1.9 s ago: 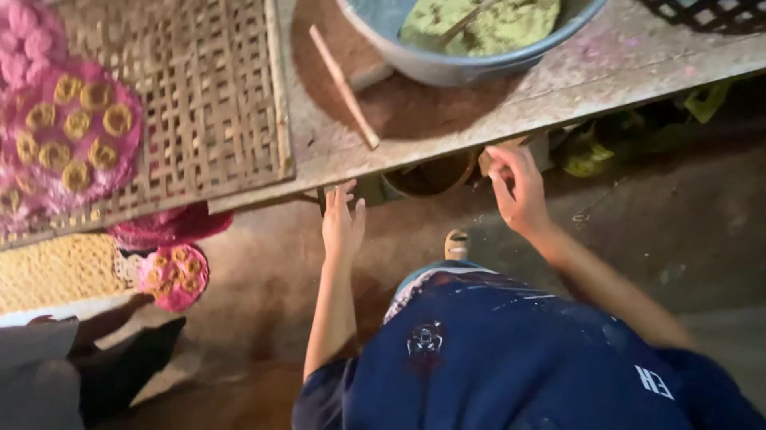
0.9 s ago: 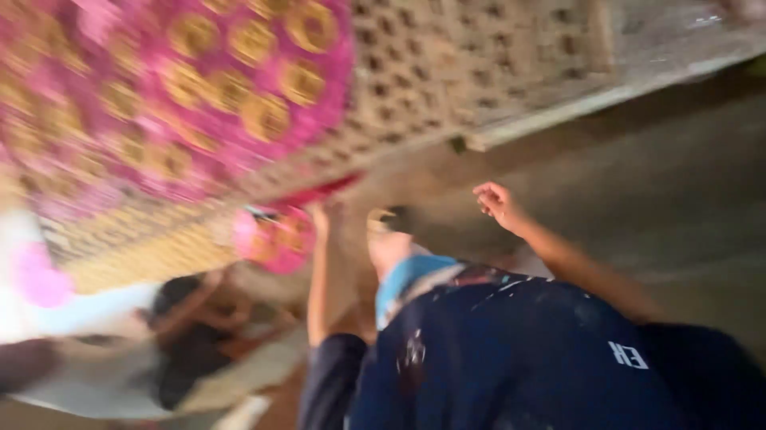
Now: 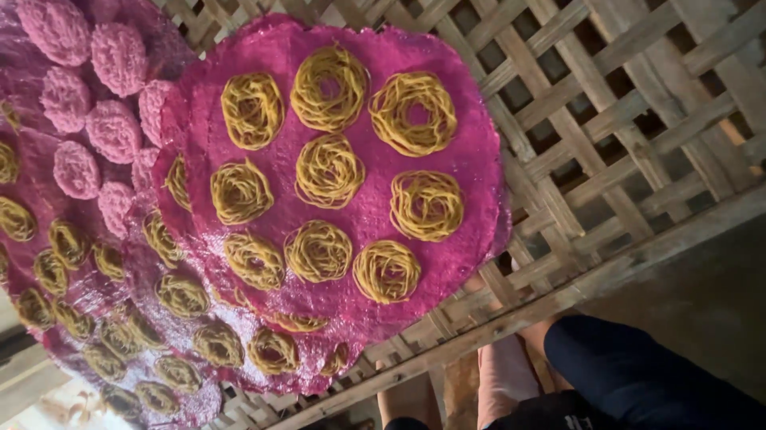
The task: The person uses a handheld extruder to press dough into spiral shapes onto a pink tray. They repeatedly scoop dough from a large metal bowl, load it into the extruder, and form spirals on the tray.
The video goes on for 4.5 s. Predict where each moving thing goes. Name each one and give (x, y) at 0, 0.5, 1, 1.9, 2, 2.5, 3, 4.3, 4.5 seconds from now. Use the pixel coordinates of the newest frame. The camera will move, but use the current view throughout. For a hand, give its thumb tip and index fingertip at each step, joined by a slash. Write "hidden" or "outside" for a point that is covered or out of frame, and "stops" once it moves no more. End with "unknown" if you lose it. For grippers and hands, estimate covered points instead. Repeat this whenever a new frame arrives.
left hand: (384, 224)/(379, 219) (378, 271)/(372, 264) (392, 317)/(383, 299) outside outside outside unknown
right hand: (473, 281)/(473, 275) (464, 279)/(463, 271) (478, 270)/(474, 257) outside outside unknown

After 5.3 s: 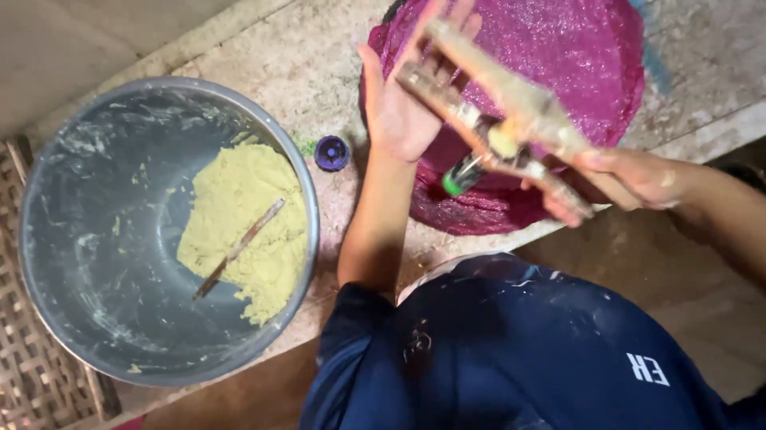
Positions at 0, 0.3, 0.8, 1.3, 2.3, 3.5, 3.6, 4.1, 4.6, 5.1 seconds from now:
wooden extruder barrel half with green nozzle: (485, 146) (480, 120) (457, 105) (454, 94) (455, 72) (416, 57) (427, 53) (436, 39) (419, 25) outside
wooden extruder plunger half: (527, 107) (499, 84) (475, 72) (477, 60) (488, 40) (435, 24) (445, 19) (449, 7) outside outside
left hand: (359, 50)/(432, 12) (354, 51)/(385, 51) (339, 55)/(365, 56) (328, 41)/(363, 39) (428, 143)/(426, 103) (296, 5)/(326, 10) (303, 4)/(333, 7) outside (376, 32)/(408, 30) (406, 97)/(413, 56)
right hand: (587, 151)/(546, 187) (548, 82)/(556, 137) (512, 74)/(549, 116) (531, 65)/(568, 108) (532, 53)/(554, 83) (475, 20)/(499, 51) (486, 12)/(507, 39) (491, 2)/(510, 24) outside/(492, 10) outside/(552, 4)

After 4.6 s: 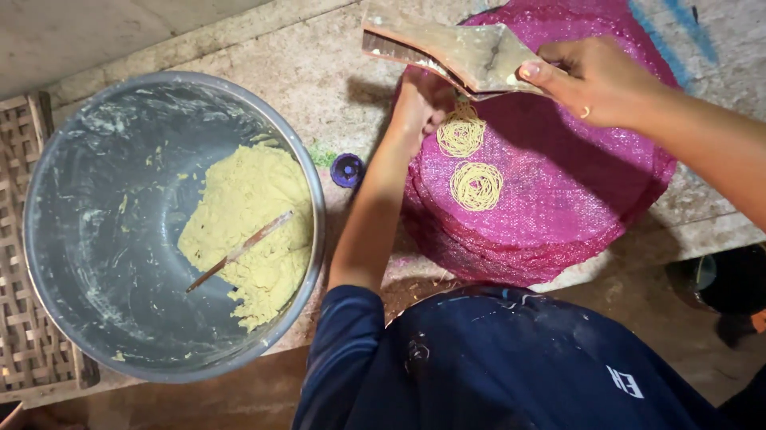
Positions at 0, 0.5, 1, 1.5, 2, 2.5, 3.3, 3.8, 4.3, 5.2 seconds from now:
wooden extruder barrel half with green nozzle: (461, 81) (531, 46) (583, 76) (355, 360) (192, 278) (198, 306) (211, 318) (147, 321) (102, 303) (100, 295)
wooden extruder plunger half: (485, 55) (578, 30) (652, 63) (421, 412) (282, 310) (191, 230) (195, 251) (137, 245) (86, 246) (83, 239)
thin dough spatula: (241, 251) (241, 251) (241, 251) (241, 251) (241, 251) (241, 251) (241, 251) (241, 251) (280, 256) (289, 253)
left hand: (415, 69)/(447, 71) (433, 142)/(448, 105) (498, 122)/(508, 60) (405, 422)/(433, 348) (208, 296)/(226, 287) (233, 297)/(228, 285) (247, 301)/(223, 293) (146, 304)/(100, 285) (124, 288)/(61, 261) (127, 279)/(73, 260)
right hand: (526, 71)/(537, 79) (618, 55)/(598, 89) (656, 125)/(637, 123) (493, 392)/(493, 330) (337, 276)/(328, 267) (311, 235)/(320, 222) (320, 298)/(308, 229) (233, 270)/(232, 250) (275, 261)/(273, 241) (294, 270)/(271, 250)

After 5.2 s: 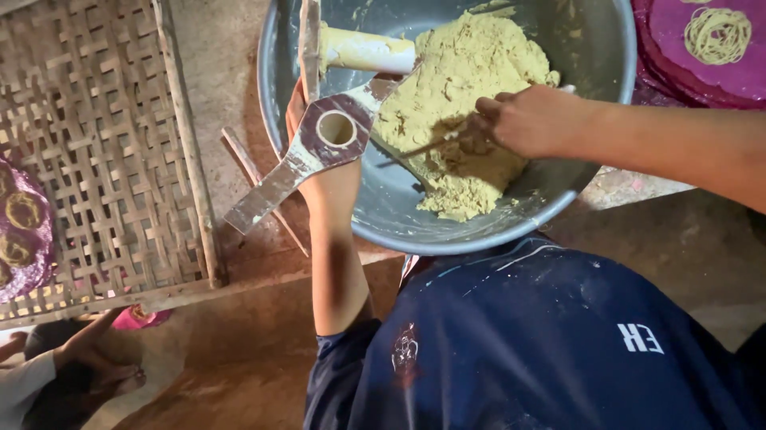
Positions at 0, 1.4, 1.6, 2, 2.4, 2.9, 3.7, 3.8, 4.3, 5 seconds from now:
wooden extruder barrel half with green nozzle: (332, 131) (410, 111) (458, 79) (404, 11) (392, 19) (382, 15) (419, 75) (397, 71) (405, 95) (419, 51)
wooden extruder plunger half: (329, 50) (454, 17) outside outside hidden hidden outside outside outside outside
thin dough spatula: (449, 141) (576, 110) (598, 60) (492, 154) (499, 176) (507, 200) (515, 80) (537, 57) (555, 21) (541, 33)
left hand: (360, 115)/(314, 78) (452, 122)/(414, 49) (490, 100)/(475, 35) (444, 20)/outside (427, 38)/(403, 12) (415, 27)/outside (472, 99)/(471, 76) (458, 93)/(450, 49) (457, 69)/outside (485, 64)/outside
right hand: (509, 132)/(473, 113) (677, 123)/(629, 107) (726, 80)/(674, 53) (578, 146)/(548, 132) (530, 173)/(532, 172) (546, 192)/(510, 188) (597, 82)/(564, 64) (676, 55)/(633, 40) (749, 50)/(686, 11) (713, 22)/outside

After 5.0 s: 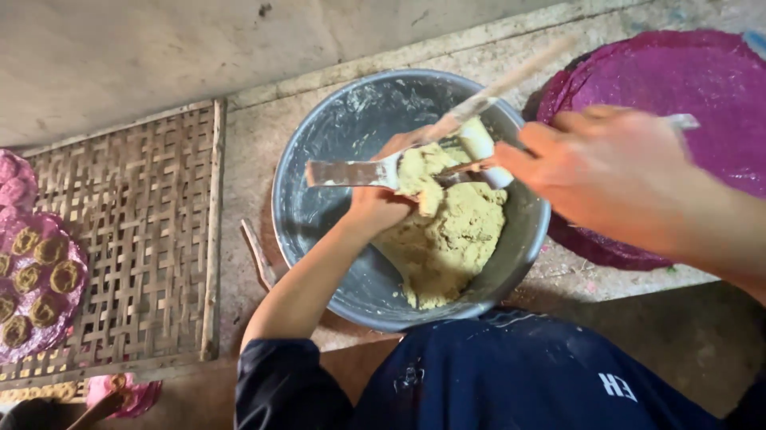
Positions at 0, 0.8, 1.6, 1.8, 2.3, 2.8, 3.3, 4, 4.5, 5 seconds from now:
stack of pink mesh sheets: (664, 125) (664, 125) (664, 125) (664, 125) (664, 125) (664, 125) (664, 125) (694, 135) (709, 148) outside
wooden extruder barrel half with green nozzle: (383, 173) (372, 182) (384, 130) (382, 114) (335, 85) (614, 193) outside outside outside outside
wooden extruder plunger half: (473, 117) (443, 114) (432, 57) (404, 46) (352, 24) outside outside outside outside outside
thin dough spatula: (479, 165) (483, 157) (449, 153) (448, 167) (420, 199) (402, 241) stops
left hand: (431, 184)/(426, 140) (420, 178)/(410, 131) (407, 140)/(395, 79) (396, 127)/(369, 61) (364, 97)/(344, 78) (636, 233)/(650, 204) outside (591, 92)/(542, 74) (579, 146)/(578, 145) (715, 211)/(706, 201)
right hand: (550, 168)/(512, 154) (575, 180)/(543, 155) (473, 183)/(458, 140) (470, 193)/(462, 159) (454, 221)/(439, 195) outside outside outside outside outside

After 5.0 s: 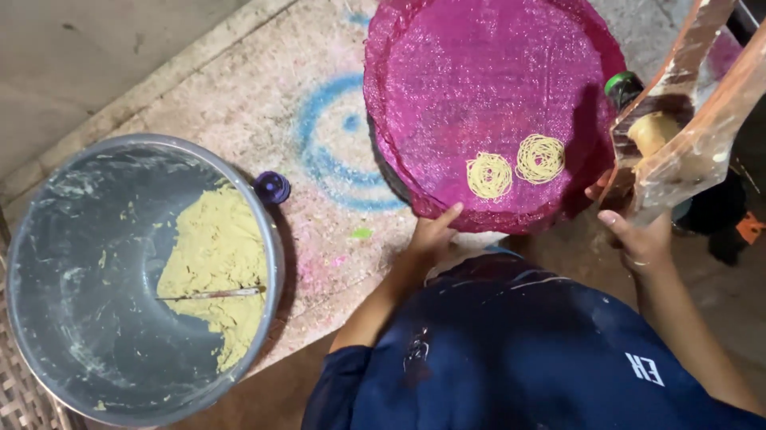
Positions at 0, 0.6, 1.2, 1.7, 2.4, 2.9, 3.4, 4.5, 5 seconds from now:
stack of pink mesh sheets: (493, 107) (481, 105) (480, 84) stops
wooden extruder barrel half with green nozzle: (649, 119) (606, 97) (443, 158) (418, 120) (420, 103) (421, 93) (423, 100) (374, 60) (372, 57)
wooden extruder plunger half: (694, 155) (656, 126) (496, 118) (446, 92) (446, 67) (449, 61) (456, 74) (391, 31) (391, 27)
left hand: (454, 199)/(459, 181) (430, 198)/(437, 179) (331, 80)/(381, 25) (320, 66)/(331, 55) (310, 46)/(333, 38) (304, 37)/(336, 28) (397, 140)/(392, 111) (256, 23)/(283, 19) (253, 15)/(283, 8)
right hand: (601, 215)/(614, 178) (583, 195)/(587, 161) (554, 147)/(516, 188) (490, 109)/(507, 153) (489, 90)/(517, 130) (493, 83)/(520, 114) (492, 90)/(502, 115) (430, 34)/(464, 70) (434, 25)/(470, 68)

